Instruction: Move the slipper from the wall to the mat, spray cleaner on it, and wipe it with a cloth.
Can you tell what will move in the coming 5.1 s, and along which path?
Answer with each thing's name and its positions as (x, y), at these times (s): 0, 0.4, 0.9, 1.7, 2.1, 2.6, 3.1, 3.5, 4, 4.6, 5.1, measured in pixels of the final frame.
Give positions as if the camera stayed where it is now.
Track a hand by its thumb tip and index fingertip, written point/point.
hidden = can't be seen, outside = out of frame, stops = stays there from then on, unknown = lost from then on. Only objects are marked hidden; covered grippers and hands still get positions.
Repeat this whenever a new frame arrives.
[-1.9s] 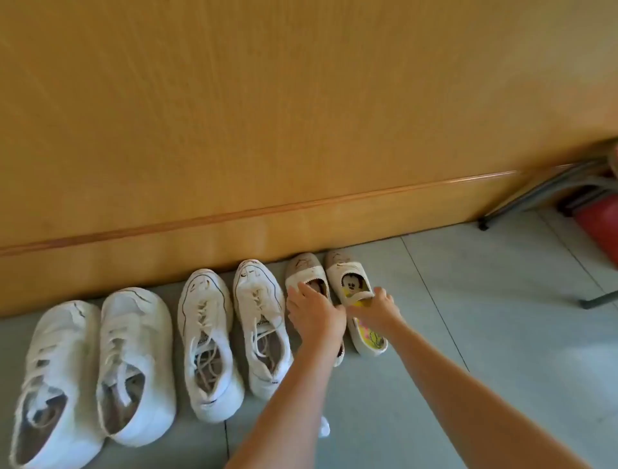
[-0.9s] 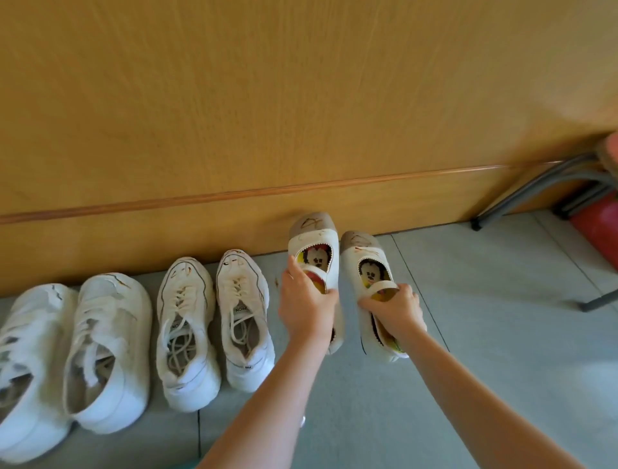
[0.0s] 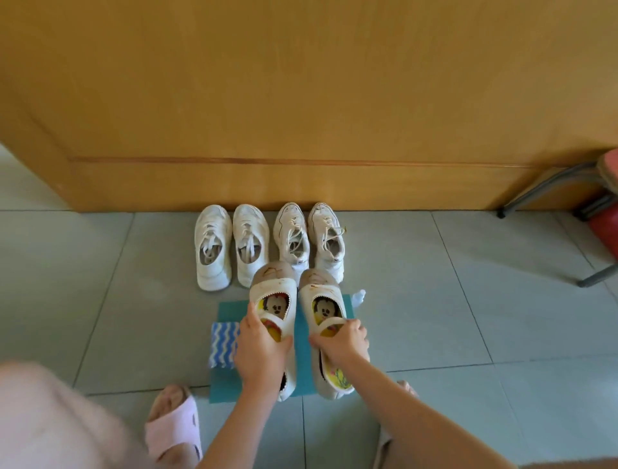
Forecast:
white strap slipper with floral insole: (273, 327) (283, 342) (283, 343) (283, 350) stops
white strap slipper with floral insole: (326, 331) (329, 341) stops
small clear spray bottle: (357, 299) (357, 299) (357, 299) (360, 289) (329, 259) (356, 275) hidden hidden hidden hidden hidden
left hand: (292, 333)/(252, 302) (303, 347)/(260, 320) (300, 331)/(259, 319) (292, 292)/(291, 277) (324, 267)/(317, 260) (295, 298)/(293, 287) (274, 324)/(264, 312) (272, 327)/(263, 316) (267, 327)/(263, 317) (260, 328)/(257, 317) (241, 331)/(240, 320)
right hand: (310, 335)/(348, 323) (313, 345)/(352, 333) (342, 310)/(365, 315) (364, 280)/(366, 278) (341, 248)/(326, 248) (362, 252)/(342, 268) (325, 275)/(338, 292) (328, 265)/(334, 281) (339, 274)/(341, 286) (311, 262)/(317, 272) (293, 271)/(298, 282)

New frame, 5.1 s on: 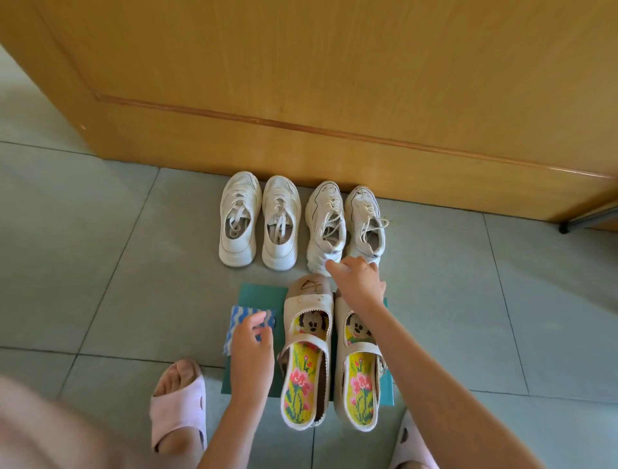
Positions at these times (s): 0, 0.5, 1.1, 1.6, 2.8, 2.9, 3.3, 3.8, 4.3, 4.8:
small clear spray bottle: hidden (420, 283) (411, 338) (438, 336) stops
blue and white wavy cloth: (246, 327) (246, 327) (252, 334) (262, 286) (333, 304) (334, 307) (352, 318) (371, 278) (359, 295) (374, 269)
left hand: (265, 323)/(264, 310) (252, 328)/(246, 311) (246, 327)/(231, 320) (254, 281)/(253, 275) (335, 302)/(322, 288) (328, 297)/(321, 290) (335, 298)/(333, 295) (376, 337)/(340, 309) (371, 338)/(343, 313) (366, 335)/(337, 312)
right hand: (332, 265)/(334, 278) (408, 275)/(417, 274) (413, 351)/(424, 326) (401, 262)/(395, 250) (333, 289)/(342, 306) (334, 293)/(333, 292) (348, 304)/(345, 297) (370, 273)/(370, 269) (360, 296)/(354, 294) (373, 264)/(368, 259)

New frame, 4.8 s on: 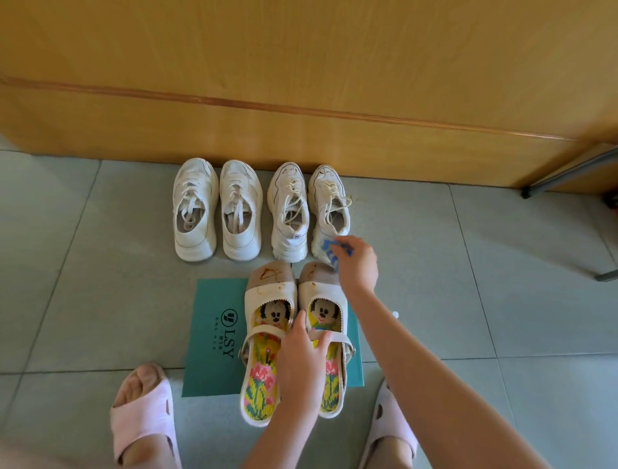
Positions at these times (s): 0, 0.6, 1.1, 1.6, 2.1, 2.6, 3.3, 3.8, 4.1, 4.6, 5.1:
blue and white wavy cloth: (335, 251) (303, 292) (340, 275) (355, 290) (323, 279) (300, 290) (307, 257) (342, 259) (308, 254) (316, 277) (361, 308)
right hand: (335, 246)/(329, 241) (309, 287)/(301, 287) (345, 268)/(338, 263) (364, 278)/(358, 275) (326, 272)/(320, 269) (304, 282)/(296, 281) (316, 252)/(308, 250) (350, 248)/(342, 244) (312, 250)/(305, 248) (318, 272)/(308, 273) (355, 292)/(348, 290)

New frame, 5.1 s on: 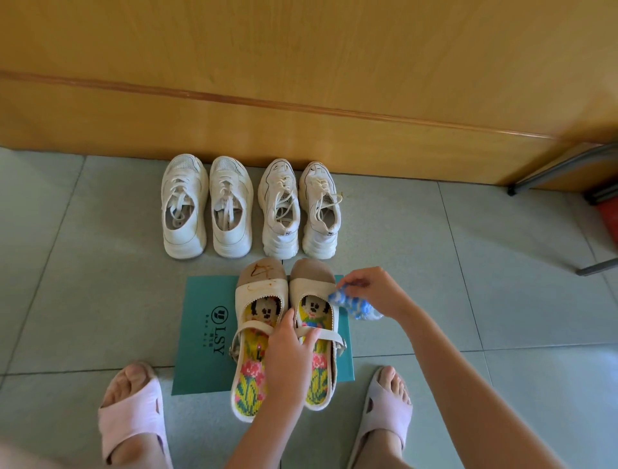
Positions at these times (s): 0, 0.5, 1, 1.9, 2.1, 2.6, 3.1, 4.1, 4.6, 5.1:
white strap slipper with floral insole: (314, 335) (314, 334) (313, 334) (315, 333) (313, 333) (319, 333) (325, 334) (329, 335) stops
blue and white wavy cloth: (351, 304) (337, 283) (351, 301) (279, 289) (266, 279) (296, 248) (308, 258) (325, 271) (307, 298) (319, 254)
left hand: (319, 320)/(294, 301) (319, 320)/(294, 300) (323, 319)/(302, 304) (267, 272)/(279, 270) (252, 265)/(264, 261) (300, 236)/(295, 225) (317, 259)/(315, 255) (326, 275)/(327, 267) (315, 291)/(314, 288) (328, 254)/(329, 253)
right hand: (346, 288)/(338, 286) (344, 276)/(335, 270) (361, 295)/(354, 290) (310, 297)/(324, 282) (287, 328)/(335, 296) (308, 328)/(339, 296) (313, 329)/(340, 299) (309, 330)/(340, 300) (311, 330)/(339, 300) (316, 331)/(341, 300)

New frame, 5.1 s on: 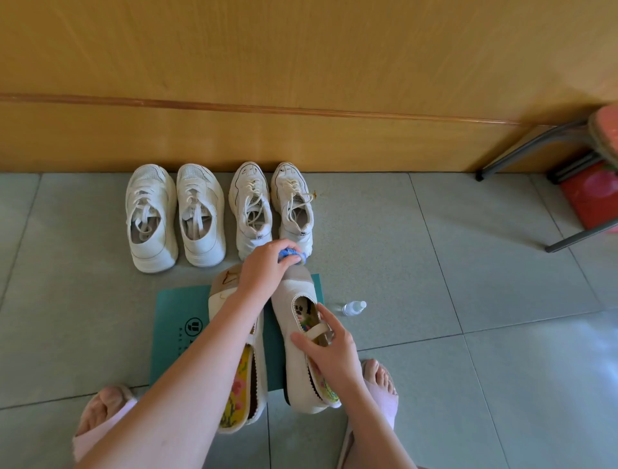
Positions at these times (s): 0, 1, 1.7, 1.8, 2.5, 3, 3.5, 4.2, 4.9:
white strap slipper with floral insole: (306, 337) (305, 336) (304, 338) (305, 339) (296, 340) (291, 344) (291, 344) (292, 334) (291, 339)
blue and white wavy cloth: (291, 255) (292, 309) (293, 376) (294, 384) (288, 390) (282, 351) (330, 342) (316, 310) (326, 330)
left hand: (299, 255)/(301, 253) (295, 306)/(291, 301) (302, 367)/(300, 357) (305, 376)/(302, 365) (281, 370)/(281, 367) (274, 334)/(271, 327) (303, 323)/(331, 323) (323, 363)/(278, 312) (302, 384)/(271, 338)
right hand: (292, 333)/(316, 300) (293, 337)/(314, 308) (300, 333)/(315, 307) (299, 333)/(315, 307) (289, 330)/(314, 305) (333, 318)/(328, 309) (326, 333)/(328, 320) (316, 313)/(313, 299) (331, 330)/(327, 315)

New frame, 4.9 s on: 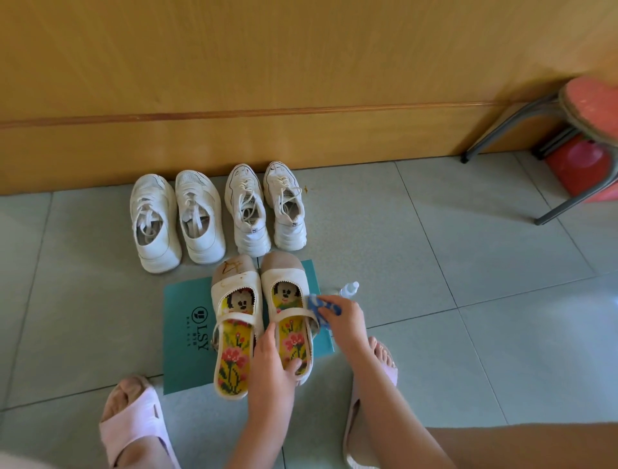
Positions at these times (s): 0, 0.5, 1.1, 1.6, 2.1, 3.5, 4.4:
white strap slipper with floral insole: (237, 324) (237, 324) (237, 324) (237, 324) (236, 323) (223, 329) (223, 330)
blue and white wavy cloth: (321, 308) (320, 343) (321, 377) (319, 368) (315, 333) (230, 238) (213, 269)
left hand: (300, 355)/(270, 317) (292, 359)/(269, 322) (287, 358)/(269, 322) (288, 357)/(268, 321) (250, 327)/(223, 303) (203, 317)/(193, 312) (203, 316)/(195, 313)
right hand: (325, 308)/(321, 295) (319, 344)/(318, 327) (318, 378)/(316, 366) (314, 372)/(309, 360) (310, 332)/(307, 317) (226, 235)/(233, 211) (211, 272)/(207, 265)

